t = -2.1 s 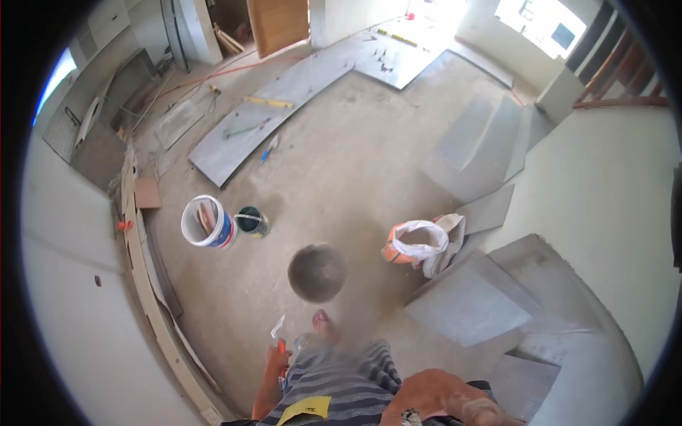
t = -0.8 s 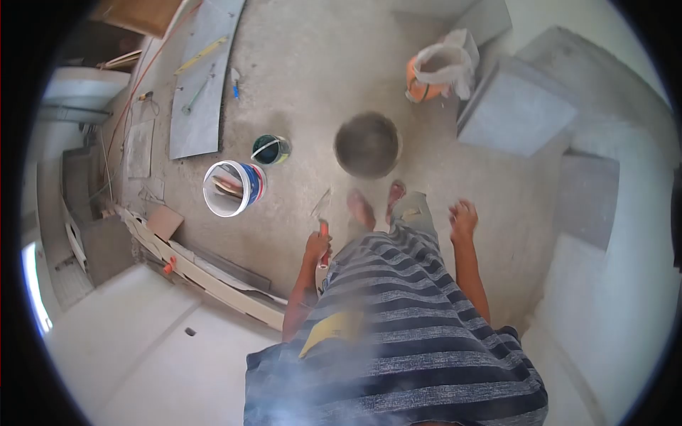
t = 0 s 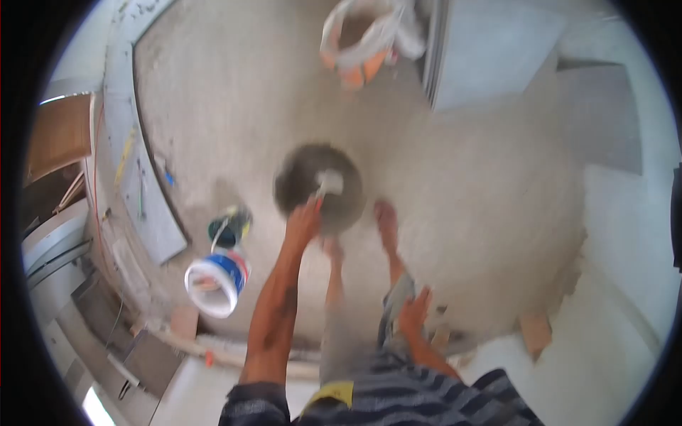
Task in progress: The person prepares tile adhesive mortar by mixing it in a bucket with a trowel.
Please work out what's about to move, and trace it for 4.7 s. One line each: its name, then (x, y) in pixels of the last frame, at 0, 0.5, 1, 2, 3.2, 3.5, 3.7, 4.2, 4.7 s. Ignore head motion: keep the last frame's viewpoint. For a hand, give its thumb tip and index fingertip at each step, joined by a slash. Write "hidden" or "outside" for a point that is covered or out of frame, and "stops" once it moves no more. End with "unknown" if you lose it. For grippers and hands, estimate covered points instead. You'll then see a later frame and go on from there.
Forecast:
trowel with orange handle: (324, 189) (342, 176) (326, 184) (306, 204) (316, 170) (325, 171) (318, 180) (309, 201) (338, 210)
cigarette: (429, 291) (418, 293) (415, 304) (418, 307) (425, 283) stops
left hand: (316, 208)/(318, 193) (336, 186)/(336, 184) (322, 193)/(320, 194) (304, 218)/(304, 220) (320, 182)/(319, 183) (323, 183)/(322, 181) (317, 192)/(316, 192) (312, 212)/(310, 210) (339, 205)/(341, 202)
right hand: (408, 298)/(426, 289) (396, 291)/(412, 293) (396, 300)/(411, 304) (398, 304)/(412, 305) (408, 282)/(422, 283) (409, 290)/(416, 282) (410, 296)/(414, 288) (408, 294)/(410, 286) (406, 282)/(417, 280)

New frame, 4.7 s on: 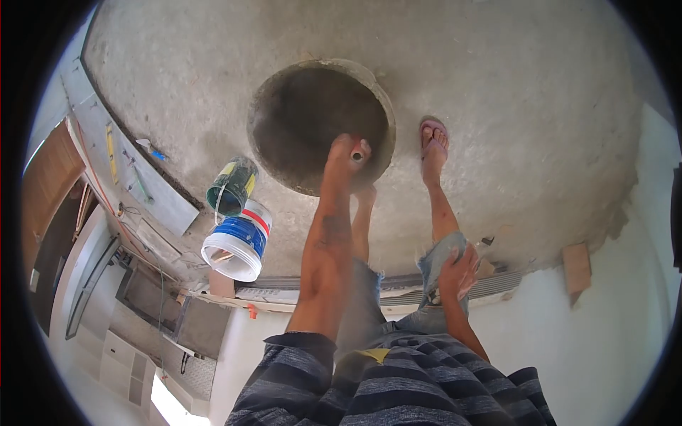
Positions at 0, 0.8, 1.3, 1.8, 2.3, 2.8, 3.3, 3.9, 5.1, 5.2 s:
trowel with orange handle: (353, 148) (298, 116) (296, 120) (345, 151) (329, 117) (322, 90) (313, 121) (341, 148) (312, 96) (319, 105)
left hand: (354, 140)/(356, 136) (305, 131)/(304, 128) (302, 136)/(300, 133) (343, 141)/(348, 141) (329, 118)/(336, 113) (323, 105)/(322, 99) (318, 133)/(317, 127) (342, 145)/(348, 145) (314, 107)/(313, 100) (322, 113)/(320, 102)
right hand: (454, 250)/(468, 243) (463, 254)/(471, 243) (457, 265)/(462, 252) (460, 259)/(468, 246) (468, 256)/(475, 244) (463, 258)/(470, 246) (459, 263)/(466, 250) stops

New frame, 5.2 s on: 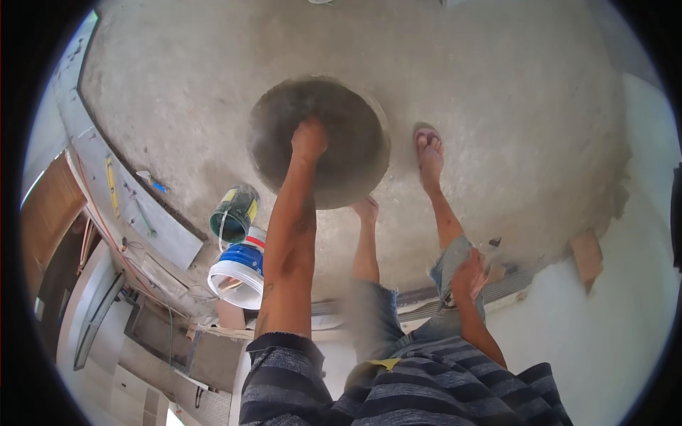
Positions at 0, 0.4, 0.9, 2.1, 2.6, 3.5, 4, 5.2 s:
trowel with orange handle: (313, 121) (319, 161) (335, 149) (318, 136) (324, 158) (306, 126) (303, 140) (353, 155)
cigarette: (481, 247) hidden hidden (484, 244) (489, 244) (488, 245) (487, 245) (495, 235)
left hand: (317, 128)/(314, 118) (326, 170)/(326, 170) (338, 155)/(332, 163) (322, 146)/(321, 146) (333, 178)/(329, 170) (313, 148)/(308, 141) (309, 158)/(306, 150) (352, 144)/(358, 147)
right hand: (468, 261)/(469, 249) (472, 261)/(473, 251) (478, 253)/(476, 243) (472, 255)/(474, 245) (466, 254)/(475, 244) (465, 255)/(474, 244) (466, 257)/(475, 244) (473, 249)/(483, 236)

